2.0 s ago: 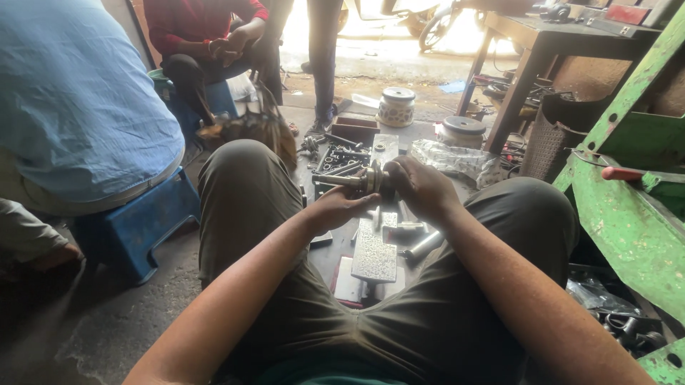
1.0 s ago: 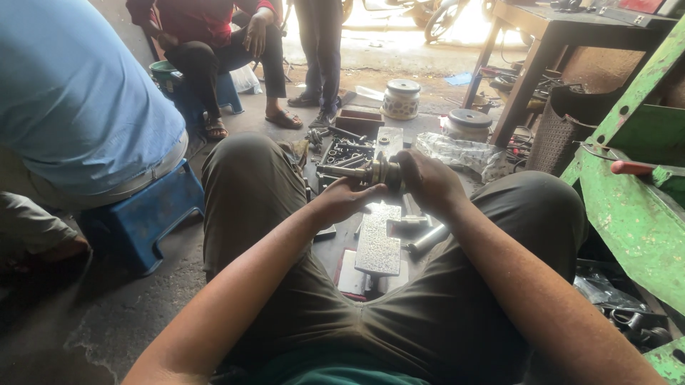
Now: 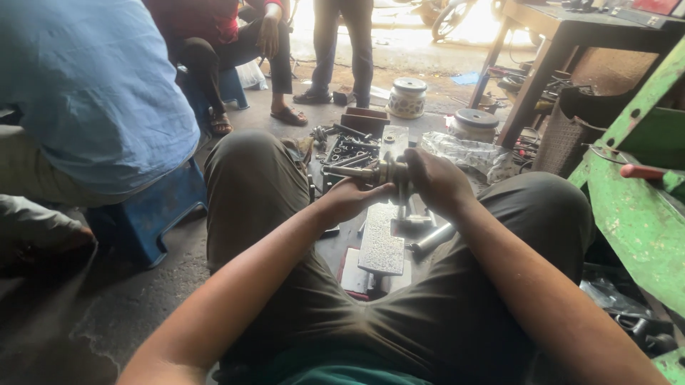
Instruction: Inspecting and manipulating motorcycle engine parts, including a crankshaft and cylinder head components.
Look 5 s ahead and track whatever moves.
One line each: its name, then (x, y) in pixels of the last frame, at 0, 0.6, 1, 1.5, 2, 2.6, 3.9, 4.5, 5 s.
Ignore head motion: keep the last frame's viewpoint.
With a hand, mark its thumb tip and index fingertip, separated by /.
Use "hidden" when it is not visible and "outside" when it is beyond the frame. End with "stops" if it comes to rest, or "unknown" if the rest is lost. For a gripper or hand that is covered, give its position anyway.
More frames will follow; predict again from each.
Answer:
steel crankshaft: (390, 174) (353, 149) (350, 156) (353, 168) (342, 168) (329, 169) stops
dirty patterned cloth bag: (299, 154) (299, 154) (299, 154) (310, 103) (303, 117) (307, 110) (285, 122) (285, 130) (281, 125)
left hand: (392, 189)/(395, 187) (356, 143)/(348, 176) (317, 113)/(304, 116) (322, 138)/(322, 135) (307, 138)/(304, 135) (288, 129)/(294, 128) (284, 85)/(288, 92) (282, 100)/(287, 105) (279, 90)/(285, 90)
right hand: (409, 155)/(404, 169) (367, 137)/(366, 152) (365, 133)/(357, 149) (357, 147)/(357, 152) (363, 149)/(362, 151) (333, 138)/(333, 136) (285, 155)/(281, 151) (290, 161)/(286, 154) (290, 135)/(286, 140)

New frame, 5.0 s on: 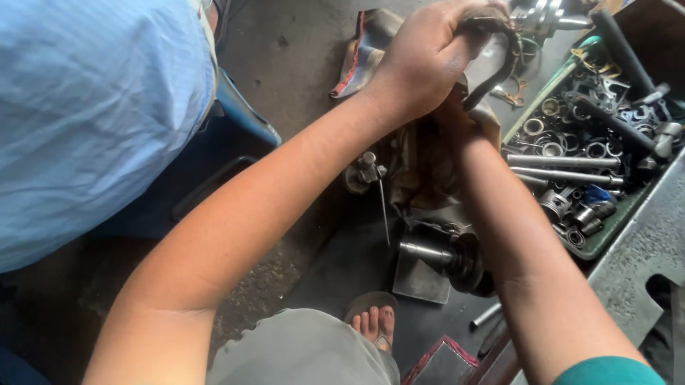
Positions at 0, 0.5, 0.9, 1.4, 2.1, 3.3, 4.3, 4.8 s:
dirty patterned cloth bag: (420, 144) (433, 152) (444, 159) (450, 157) (439, 152) (482, 139) (426, 112) hidden
cylinder head with intake pipe: hidden (466, 132) outside (652, 280) (670, 278) stops
right hand: (441, 57)/(429, 49) (477, 164)/(514, 81) outside (571, 310)/(628, 277) (441, 175)/(442, 153) (327, 89)/(328, 68) (393, 119)/(396, 97) (523, 157)/(515, 126)

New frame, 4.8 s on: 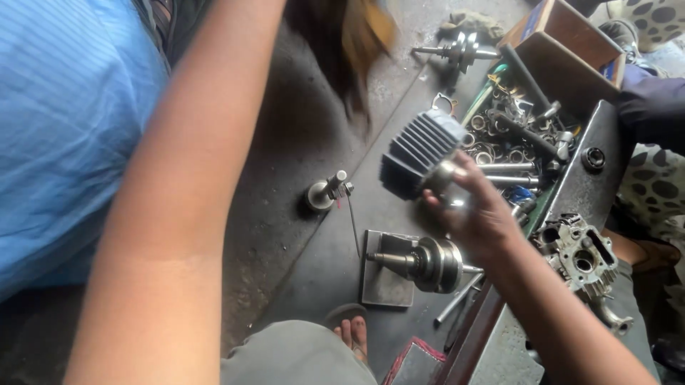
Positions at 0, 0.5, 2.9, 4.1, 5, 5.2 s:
dirty patterned cloth bag: hidden hidden (424, 92) (507, 65) stops
cylinder head with intake pipe: (578, 258) (578, 258) (578, 258) (565, 266) outside outside
black finned cylinder block: (424, 156) (386, 146) hidden (398, 210) stops
right hand: (449, 173)/(445, 149) (391, 135)/(405, 111) (507, 95)/(535, 62) (558, 318)/(609, 289) outside outside

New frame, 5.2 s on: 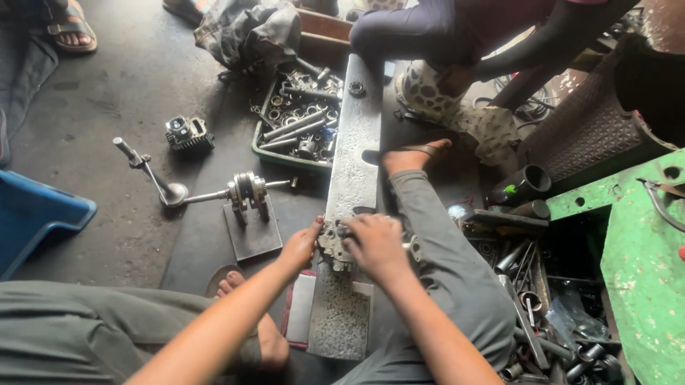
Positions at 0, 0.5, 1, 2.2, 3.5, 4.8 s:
cylinder head with intake pipe: (340, 244) (347, 242) (350, 236) (347, 236) (345, 224) (348, 220)
left hand: (318, 220)/(317, 244) (333, 226)/(336, 233) (328, 215)/(331, 226) (329, 215)/(333, 224) (328, 200)/(331, 210) (325, 198)/(330, 211)
right hand: (346, 241)/(344, 222) (348, 227)/(347, 215) (373, 237)/(370, 227) (350, 246)/(356, 236) (349, 238)/(350, 221) (393, 155)/(402, 136)

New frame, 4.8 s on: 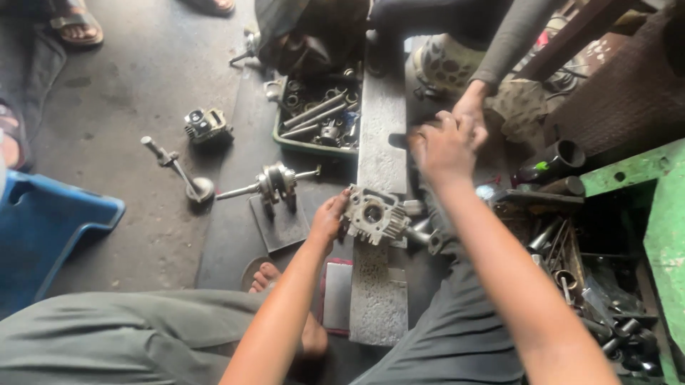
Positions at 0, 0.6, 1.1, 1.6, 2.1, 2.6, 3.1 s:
right hand: (419, 146)/(428, 125) (386, 201)/(388, 192) (411, 197)/(406, 195) (394, 199)/(392, 186) (376, 209)/(373, 193) (385, 213)/(388, 203) (395, 229)/(375, 210)

